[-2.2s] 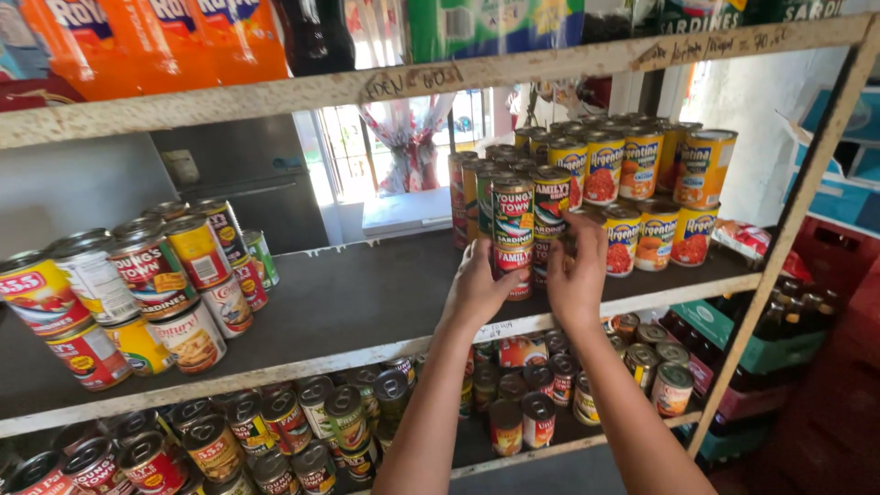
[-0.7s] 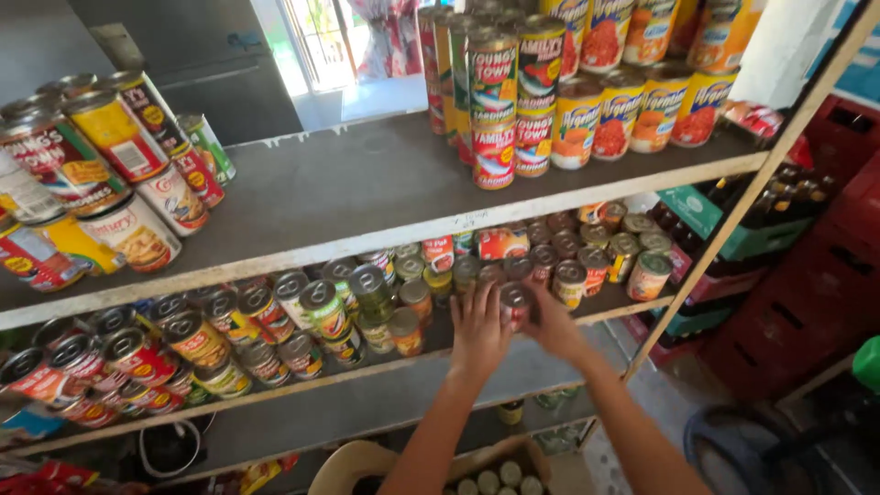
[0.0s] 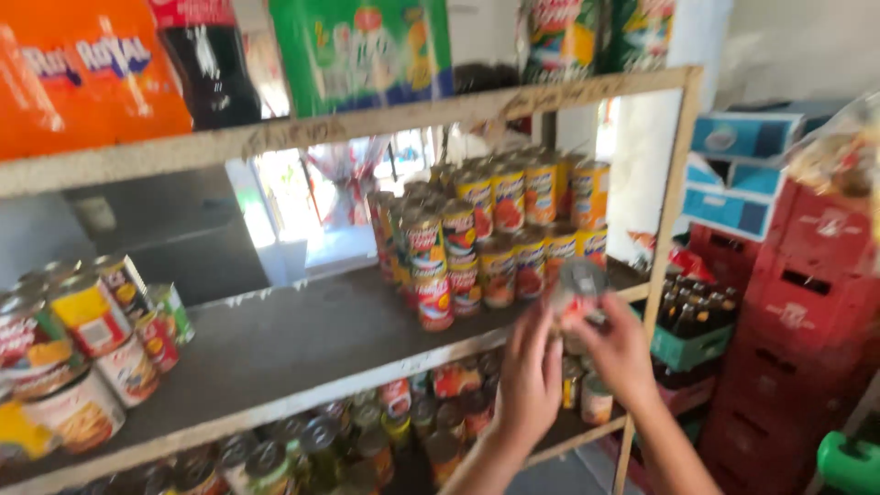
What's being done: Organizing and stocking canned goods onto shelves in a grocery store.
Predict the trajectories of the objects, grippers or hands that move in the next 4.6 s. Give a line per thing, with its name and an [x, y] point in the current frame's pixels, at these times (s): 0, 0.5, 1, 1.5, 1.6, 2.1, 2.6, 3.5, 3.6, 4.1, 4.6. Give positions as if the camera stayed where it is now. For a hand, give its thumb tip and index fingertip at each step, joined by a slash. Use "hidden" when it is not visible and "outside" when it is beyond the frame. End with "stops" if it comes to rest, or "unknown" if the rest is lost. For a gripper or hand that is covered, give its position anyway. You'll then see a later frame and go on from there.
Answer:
red Uni Pak can: [579, 294] [562, 204] [568, 210] stops
orange Lucky 7 can: [444, 456] [444, 456] [444, 456] [444, 456] [444, 456] [457, 458] [590, 275] [529, 214] [528, 222] [538, 214] [538, 214]
left hand: [557, 344]/[548, 304] [558, 220]/[542, 186] [561, 271]/[552, 231] [479, 449]/[475, 422] [448, 463]/[442, 441] [455, 479]/[436, 459] [572, 302]/[555, 275] [526, 251]/[511, 220] [528, 265]/[513, 233] [453, 434]/[460, 403] [391, 407]/[380, 392]
right hand: [563, 321]/[575, 307] [559, 218]/[580, 197] [591, 260]/[604, 244] [492, 437]/[487, 425] [474, 459]/[472, 441] [469, 474]/[470, 447] [604, 302]/[615, 274] [542, 240]/[549, 231] [541, 257]/[546, 245] [484, 434]/[478, 419] [404, 420]/[409, 389]

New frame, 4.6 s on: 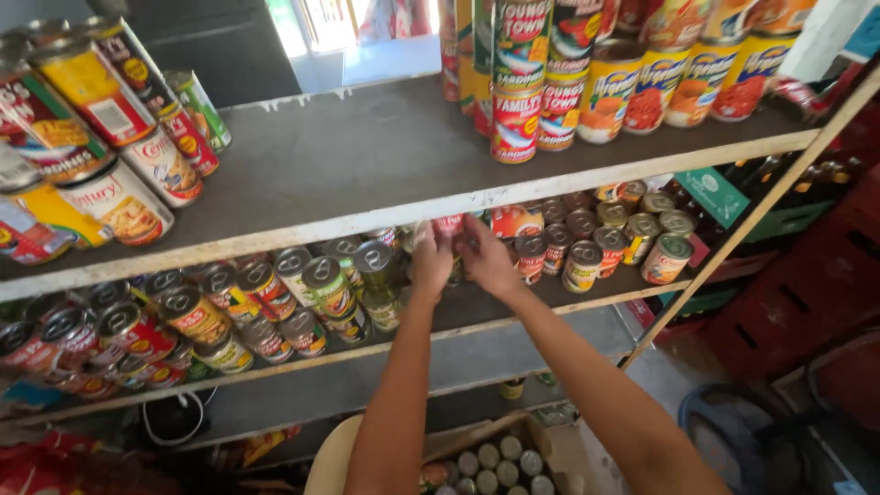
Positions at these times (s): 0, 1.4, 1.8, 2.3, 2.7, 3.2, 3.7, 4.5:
red Uni Pak can: [447, 228] outside outside outside stops
left hand: [445, 232]/[434, 216] [656, 84]/[668, 14] [657, 94]/[659, 29] [648, 99]/[657, 39] [654, 99]/[658, 46] [646, 98]/[645, 50] [649, 177]/[663, 134] [386, 296]/[365, 277]
right hand: [458, 245]/[465, 216] [677, 35]/[702, 6] [666, 52]/[682, 38] [787, 26]/[823, 8] [791, 15]/outside [778, 25]/outside [748, 97]/[731, 88] [404, 285]/[406, 257]

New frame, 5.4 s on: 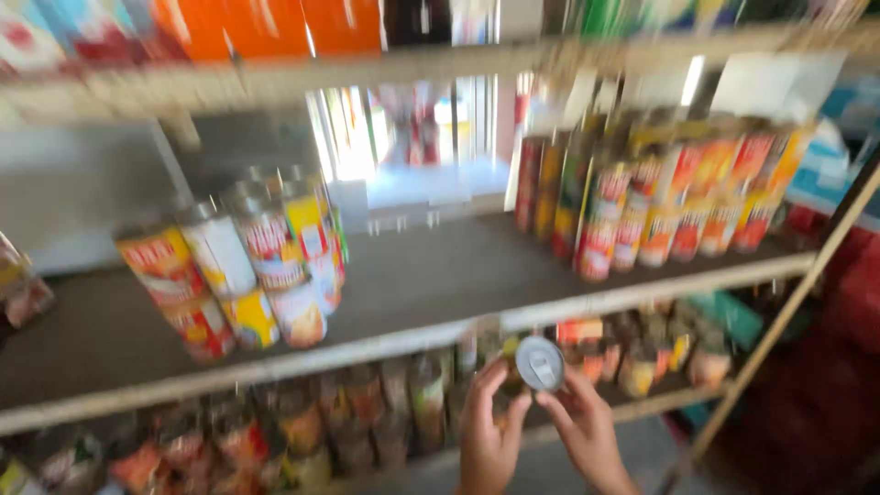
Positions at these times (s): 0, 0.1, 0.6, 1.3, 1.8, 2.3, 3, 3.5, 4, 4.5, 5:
dark green can: [535, 366] [545, 320] [515, 256] [513, 235] [517, 227] stops
green Fresca sardine can: [428, 385] [428, 385] hidden hidden hidden [446, 412] [531, 188] [518, 183] [522, 187] [517, 180] [517, 180]
left hand: [522, 394]/[503, 364] [533, 351]/[509, 314] [514, 275]/[491, 254] [503, 251]/[497, 238] [508, 326]/[503, 293] [456, 440]/[426, 421] [536, 204]/[512, 182] [508, 203]/[494, 182] [512, 217]/[499, 194] [514, 207]/[512, 192] [458, 373]/[460, 344]
right hand: [539, 398]/[548, 364] [552, 355]/[559, 317] [521, 267]/[528, 243] [506, 258]/[508, 241] [522, 360]/[508, 324] [458, 435]/[463, 413] [537, 215]/[542, 195] [535, 221]/[529, 190] [534, 228]/[537, 196] [514, 221]/[518, 192] [490, 387]/[476, 358]

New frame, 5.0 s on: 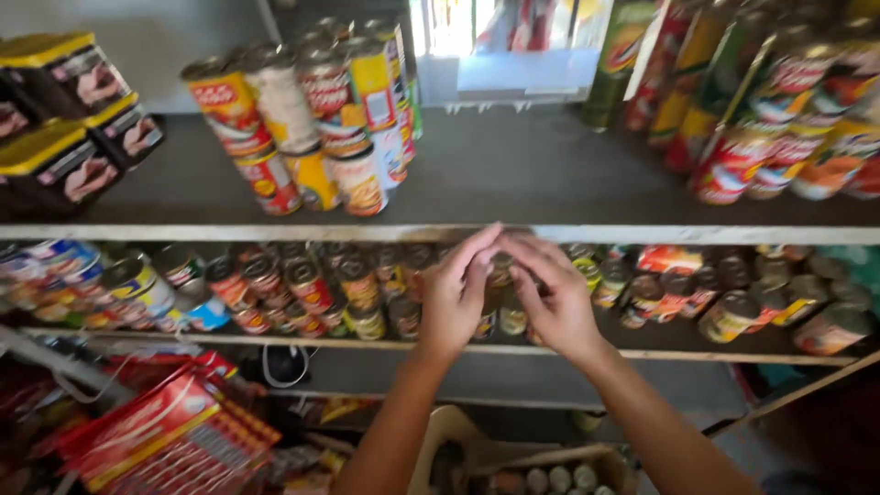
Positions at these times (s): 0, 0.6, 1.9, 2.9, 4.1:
white-green Young's Town can: hidden [447, 273] [560, 193] [564, 165] [564, 165]
green Fresca sardine can: [493, 272] [493, 272] [493, 272] [498, 274] [592, 95]
left hand: [488, 253]/[496, 226] [438, 306]/[430, 281] [545, 200]/[543, 172] [476, 287]/[467, 256] [573, 124]/[565, 90]
right hand: [517, 272]/[506, 241] [460, 290]/[463, 257] [582, 212]/[593, 203] [507, 299]/[517, 294] [576, 142]/[601, 99]

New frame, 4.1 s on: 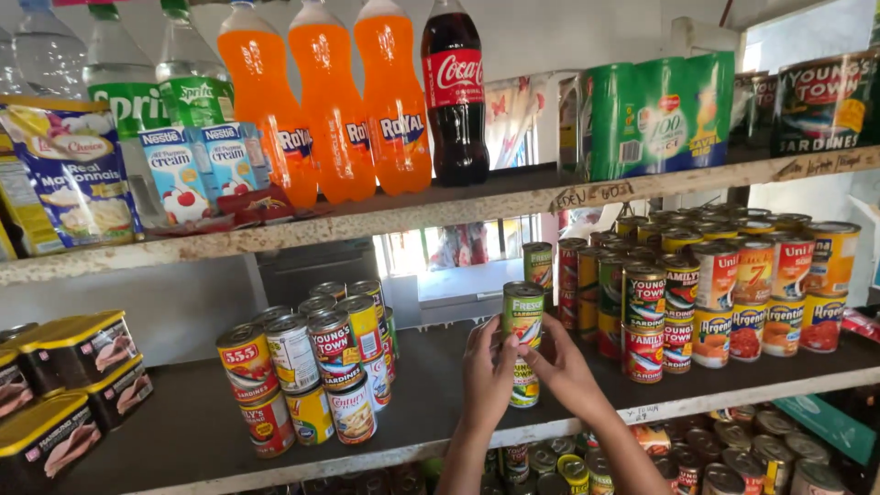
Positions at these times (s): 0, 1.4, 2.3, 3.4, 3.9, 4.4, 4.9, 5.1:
white-green Young's Town can: [524, 381] [513, 384] [509, 335] [510, 325] [511, 328] [512, 326] [500, 311] [500, 311]
green Fresca sardine can: [523, 315] [509, 318] [503, 283] [505, 274] [506, 277] [508, 274] [500, 265] [500, 265]
left hand: [515, 338]/[502, 314] [504, 349]/[496, 329] [513, 328]/[492, 309] [504, 296]/[492, 287] [506, 302]/[490, 287] [512, 303]/[487, 288] [503, 318]/[499, 300] [467, 421]/[465, 379]
right hand: [521, 349]/[530, 314] [510, 359]/[512, 329] [503, 310]/[510, 301] [513, 314]/[526, 316] [515, 318]/[527, 324] [514, 325]/[523, 335] [508, 314]/[502, 302] [488, 414]/[477, 389]

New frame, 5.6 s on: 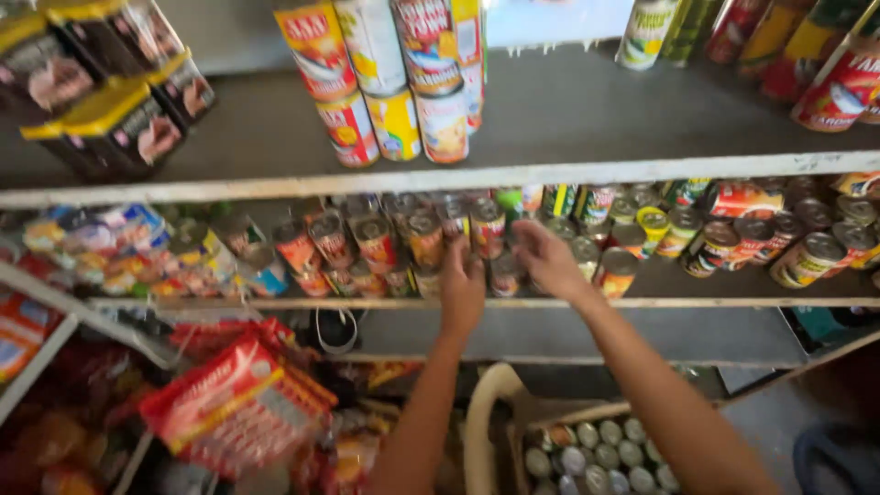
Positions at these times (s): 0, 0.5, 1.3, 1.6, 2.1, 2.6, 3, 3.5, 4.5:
red Family's sardine can: [487, 227] [487, 232] [660, 114] [662, 97] stops
red Young's Town sardine can: [505, 274] [505, 274] [505, 274] [505, 274] [505, 274] [505, 274] [492, 272] [501, 279] [695, 32]
left hand: [476, 261]/[464, 237] [470, 264]/[467, 237] [646, 142]/[635, 102] [650, 116]/[641, 82] [660, 112]/[628, 54] [493, 279]/[491, 257] [485, 306]/[470, 271] [475, 293]/[471, 267] [673, 76]/[664, 40]
right hand: [514, 253]/[511, 231] [475, 252]/[493, 225] [670, 145]/[683, 106] [676, 110]/[689, 73] [696, 109]/[733, 59] [542, 285]/[535, 273] [491, 291]/[499, 272] [486, 301]/[502, 274] [697, 90]/[721, 45]

